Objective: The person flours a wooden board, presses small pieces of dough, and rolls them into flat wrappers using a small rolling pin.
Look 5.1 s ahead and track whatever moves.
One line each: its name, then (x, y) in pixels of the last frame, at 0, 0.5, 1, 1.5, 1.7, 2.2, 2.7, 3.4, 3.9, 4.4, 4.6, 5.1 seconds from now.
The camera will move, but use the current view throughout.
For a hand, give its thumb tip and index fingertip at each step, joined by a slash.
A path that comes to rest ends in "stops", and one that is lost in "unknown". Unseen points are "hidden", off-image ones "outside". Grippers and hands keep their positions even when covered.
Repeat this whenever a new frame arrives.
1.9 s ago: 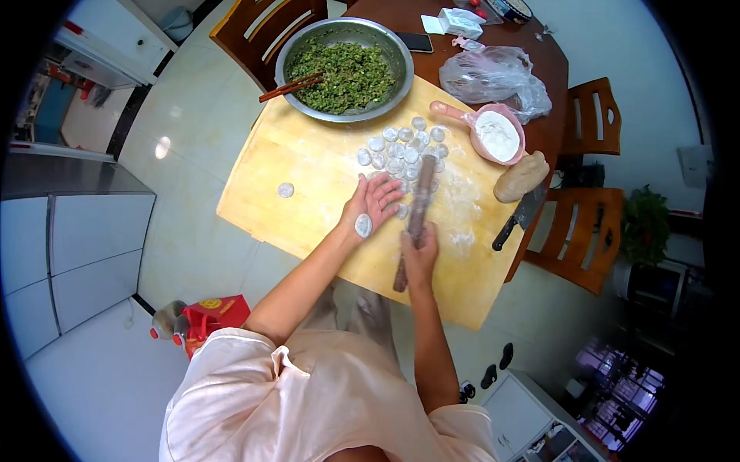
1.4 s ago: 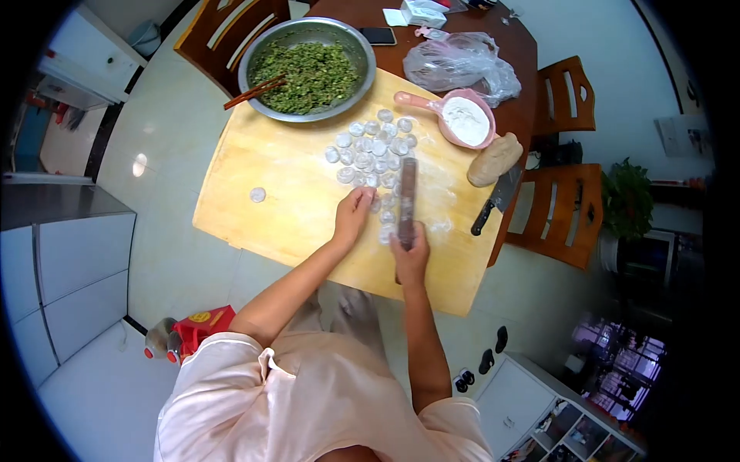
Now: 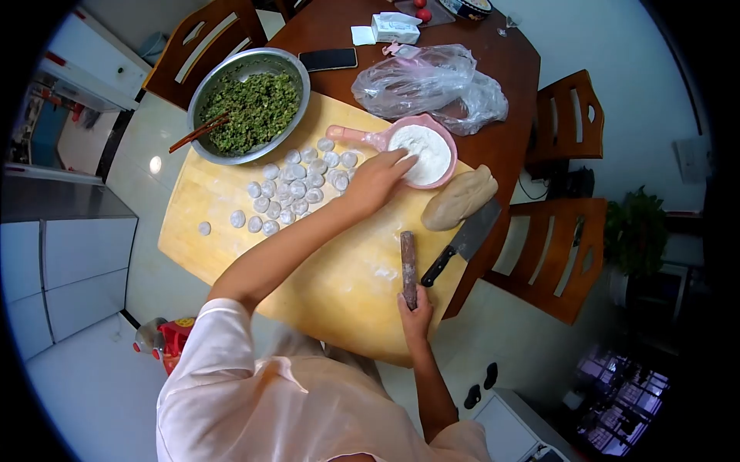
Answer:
small wooden rolling pin: (409, 277) (417, 284) (355, 269) (377, 297) (350, 300) (353, 290) (349, 283) (349, 300) (350, 291) (348, 283) (347, 301) (346, 304)
round dough piece: hidden hidden (322, 216) (331, 236) (335, 244) hidden hidden (340, 283) stops
left hand: (400, 184)/(413, 159) (409, 164)/(411, 161) (330, 215)/(346, 212) (324, 215)/(324, 213) (330, 248)/(331, 246) (339, 276)/(336, 274) (341, 272)/(341, 267) (336, 277)/(335, 274) (333, 278)/(336, 276) (336, 270)/(336, 268) (335, 273)/(335, 271) (333, 276)/(330, 273)
right hand: (398, 295)/(408, 288) (407, 301)/(417, 293) (356, 290)/(361, 274) (378, 308)/(380, 290) (352, 309)/(350, 294) (358, 267)/(368, 245) (356, 257)/(367, 235) (349, 290)/(362, 270) (351, 272)/(364, 249) (354, 255)/(366, 234) (349, 289)/(359, 268) (350, 296)/(361, 273)

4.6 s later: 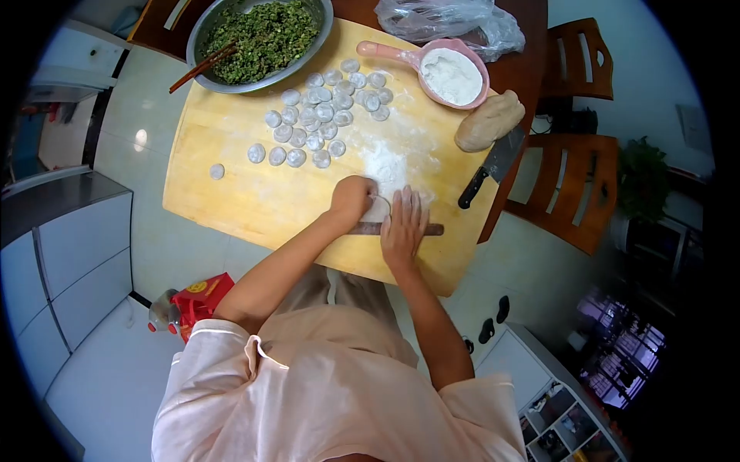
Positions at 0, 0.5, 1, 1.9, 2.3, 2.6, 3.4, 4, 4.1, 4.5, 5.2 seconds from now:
small wooden rolling pin: (388, 229) (387, 232) (387, 223) (387, 217) (386, 215) (384, 235) (386, 218) (384, 234) (384, 238) (415, 203) (393, 223)
round dough piece: (377, 209) (375, 208) (376, 208) (374, 202) (375, 201) (374, 206) (374, 202) (348, 211) (301, 201) (236, 187) (236, 187)
round dough piece: (276, 156) (276, 156) (276, 156) (276, 156) (276, 156) (276, 156) (276, 156) (276, 156) (276, 156) (315, 174) (381, 208)
left hand: (371, 200)/(371, 198) (369, 204)/(365, 201) (366, 208)/(367, 205) (366, 203)/(364, 200) (368, 201)/(368, 197) (363, 197)/(365, 197) (363, 195)/(365, 193) (338, 207)/(339, 203) (292, 195)/(294, 191) (275, 163)/(274, 161) (377, 204)/(375, 204)
right hand: (389, 216)/(399, 192) (389, 223)/(400, 197) (389, 204)/(401, 181) (387, 190)/(399, 166) (387, 191)/(400, 164) (386, 224)/(397, 200) (388, 192)/(401, 167) (381, 234)/(388, 210) (385, 247)/(386, 227) (417, 215)/(421, 198) (393, 209)/(399, 186)

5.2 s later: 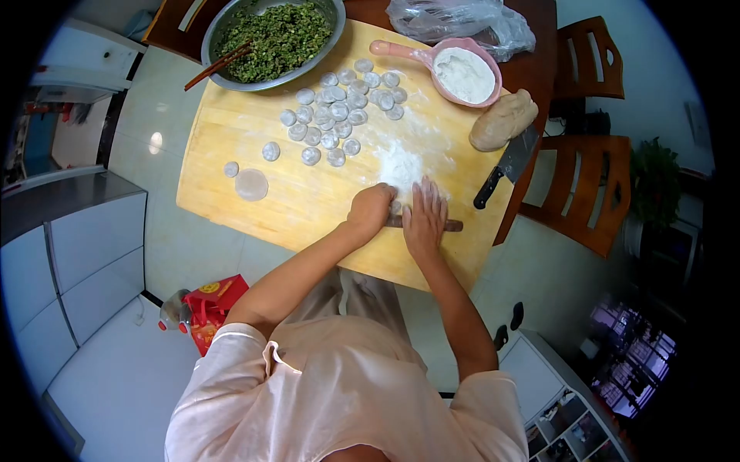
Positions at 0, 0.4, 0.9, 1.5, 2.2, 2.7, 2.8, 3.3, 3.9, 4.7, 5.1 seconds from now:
small wooden rolling pin: (408, 222) (406, 222) (403, 212) (401, 210) (400, 215) (398, 204) (399, 208) (398, 216) (395, 227) (399, 204) (397, 197)
left hand: (392, 203)/(390, 203) (386, 199)/(383, 196) (391, 201)/(388, 198) (390, 193)/(388, 193) (383, 200)/(383, 197) (386, 194)/(385, 193) (388, 190)/(386, 190) (383, 192)/(381, 190) (375, 201)/(373, 196) (380, 188)/(378, 186) (378, 189)/(379, 190)
right hand: (408, 208)/(414, 184) (407, 206)/(418, 180) (407, 184)/(415, 159) (405, 186)/(416, 161) (400, 192)/(412, 167) (400, 169)/(413, 146) (400, 175)/(414, 152) (398, 192)/(411, 169) (396, 215)/(408, 191) (399, 171)/(414, 150) (401, 165)/(414, 142)

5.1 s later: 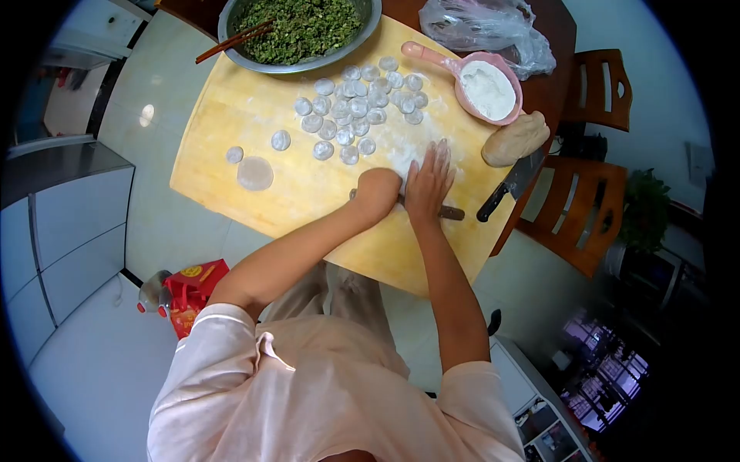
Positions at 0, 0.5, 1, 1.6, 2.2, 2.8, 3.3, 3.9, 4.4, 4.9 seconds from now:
small wooden rolling pin: (407, 203) (406, 203) (407, 202) (404, 225) (401, 237) (405, 221) (405, 221) (402, 236) (419, 224) (419, 218)
round dough piece: hidden hidden hidden (392, 204) (380, 200) (389, 202) (390, 201) (294, 196) stops
round dough piece: (280, 140) (280, 140) (280, 140) (280, 140) (280, 140) (280, 140) (280, 140) (282, 138) (408, 199) (405, 200)
left hand: (389, 193)/(389, 193) (390, 192)/(387, 190) (393, 192)/(390, 190) (385, 192)/(382, 189) (375, 195)/(376, 191) (378, 202)/(377, 196) (384, 206)/(382, 196) (277, 142)/(277, 132) (405, 198)/(406, 192) (401, 195)/(400, 193)
right hand: (414, 171)/(431, 150) (414, 169)/(430, 148) (415, 162)/(432, 141) (407, 205)/(421, 182) (403, 222)/(418, 200) (407, 197)/(421, 175) (405, 195)/(420, 172) (405, 246)/(405, 228) (416, 222)/(428, 201) (420, 202)/(433, 179)

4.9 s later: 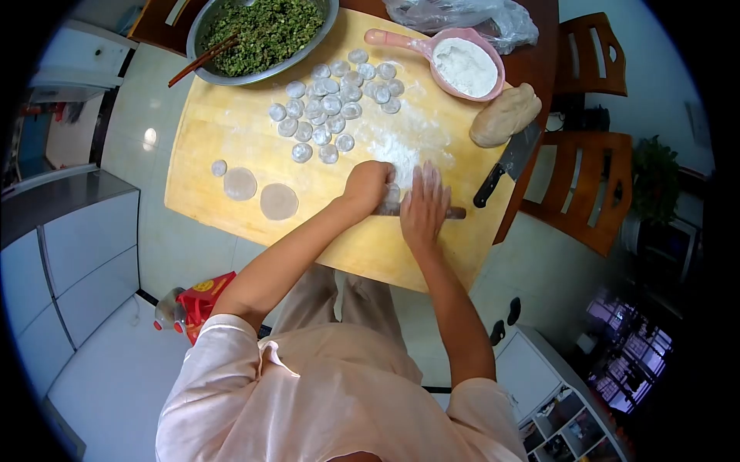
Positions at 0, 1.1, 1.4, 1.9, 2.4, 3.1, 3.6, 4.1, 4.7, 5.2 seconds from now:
small wooden rolling pin: (408, 210) (405, 201) (401, 200) (399, 194) (399, 193) (397, 221) (397, 217) (397, 208) (399, 194) (400, 194)
left hand: (387, 188)/(386, 186) (384, 183)/(383, 181) (384, 188)/(385, 187) (386, 185)/(386, 183) (383, 182)/(382, 180) (371, 187)/(373, 183) (369, 188)/(373, 184) (376, 187)/(377, 184) stops
right hand: (408, 194)/(418, 167) (404, 176)/(416, 150) (403, 173)/(415, 146) (401, 159)/(415, 134) (400, 167)/(415, 141) (399, 210)/(409, 186) (399, 199)/(409, 173) (397, 184)/(411, 158) (398, 159)/(413, 135) (399, 161)/(412, 134)

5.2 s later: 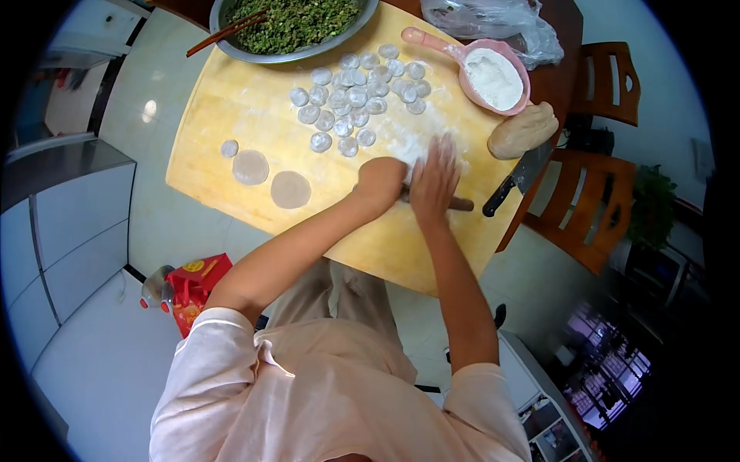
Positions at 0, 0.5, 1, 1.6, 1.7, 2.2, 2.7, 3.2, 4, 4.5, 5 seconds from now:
small wooden rolling pin: (416, 196) (415, 193) (414, 192) (414, 203) (410, 222) stops
round dough piece: (290, 189) (290, 189) (290, 189) (290, 189) (290, 189) (290, 189) (290, 189) (290, 189) (290, 189) (288, 191) (285, 147)
round dough piece: hidden hidden hidden hidden (398, 189) (391, 186) (390, 190) (390, 198) (393, 202) (280, 202) hidden
left hand: (396, 182)/(394, 181) (397, 180)/(395, 177) (399, 183)/(397, 181) (394, 176)/(392, 177) (388, 176)/(389, 176) (381, 176)/(382, 171) (381, 178)/(381, 175) (384, 189)/(383, 184) (384, 188)/(384, 184) (291, 221)/(282, 202) (274, 151)/(268, 145)
right hand: (419, 163)/(435, 138) (421, 152)/(438, 129) (421, 151)/(436, 128) (418, 166)/(434, 141) (414, 206)/(428, 182) (413, 217)/(427, 192) (412, 218)/(425, 192) (412, 208)/(426, 182) (412, 209)/(423, 185) (414, 221)/(419, 200) (413, 222)/(419, 202)

